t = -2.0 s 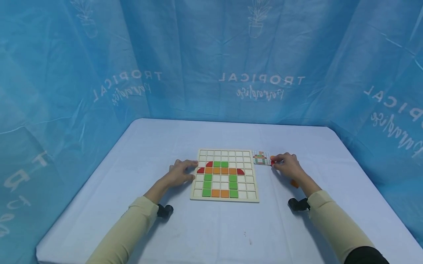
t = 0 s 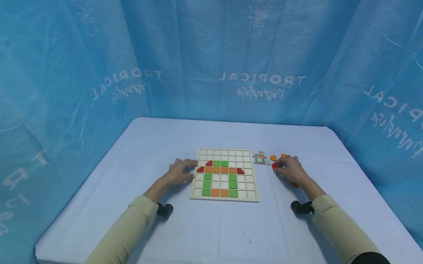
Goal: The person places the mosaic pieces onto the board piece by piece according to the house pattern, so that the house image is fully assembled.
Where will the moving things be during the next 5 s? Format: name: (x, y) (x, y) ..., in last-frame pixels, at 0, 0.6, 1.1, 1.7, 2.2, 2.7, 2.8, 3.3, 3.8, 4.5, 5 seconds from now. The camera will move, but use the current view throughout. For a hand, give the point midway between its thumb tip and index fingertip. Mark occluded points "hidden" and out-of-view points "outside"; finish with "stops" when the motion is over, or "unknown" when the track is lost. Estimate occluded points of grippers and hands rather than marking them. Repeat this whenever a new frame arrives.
red quarter-circle tile: (274, 166) (256, 159) (235, 160) (231, 162) stops
orange square tile: (295, 185) (295, 185) (295, 185) (295, 185) (295, 185) (295, 185) (295, 185) (296, 183) (296, 182) (295, 183) (270, 165)
right hand: (269, 167) (251, 161) (229, 161) (225, 162) (226, 162) (245, 161) (254, 163) (284, 174) (289, 182) (290, 182) (265, 165)

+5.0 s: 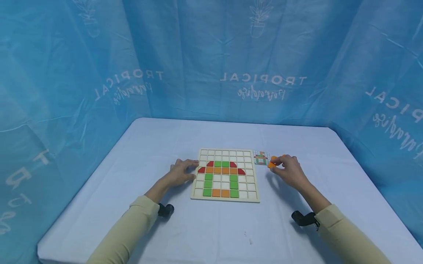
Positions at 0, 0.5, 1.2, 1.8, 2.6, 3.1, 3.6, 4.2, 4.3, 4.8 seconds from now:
orange square tile: (271, 166) (237, 155) (225, 154) (225, 157) stops
right hand: (266, 166) (232, 156) (220, 154) (219, 157) (240, 151) (266, 154) (269, 157) (268, 158) (268, 158) (268, 153)

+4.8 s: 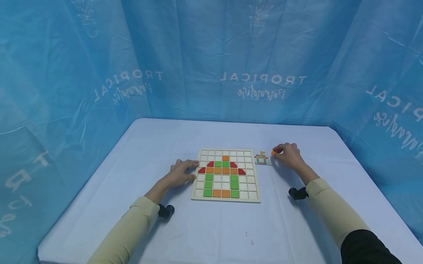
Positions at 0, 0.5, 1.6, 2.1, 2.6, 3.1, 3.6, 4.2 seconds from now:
orange round tile: (274, 153) (249, 149) (225, 152) stops
right hand: (268, 153) (244, 149) (220, 151) (221, 150) (240, 146) (271, 150) (281, 155) (280, 157)

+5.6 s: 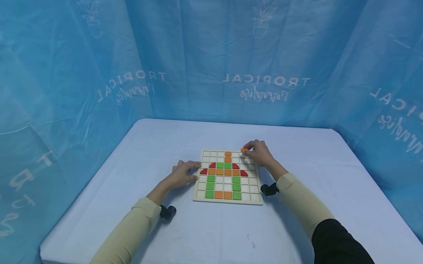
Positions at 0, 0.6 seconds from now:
orange round tile: (244, 150) (236, 152)

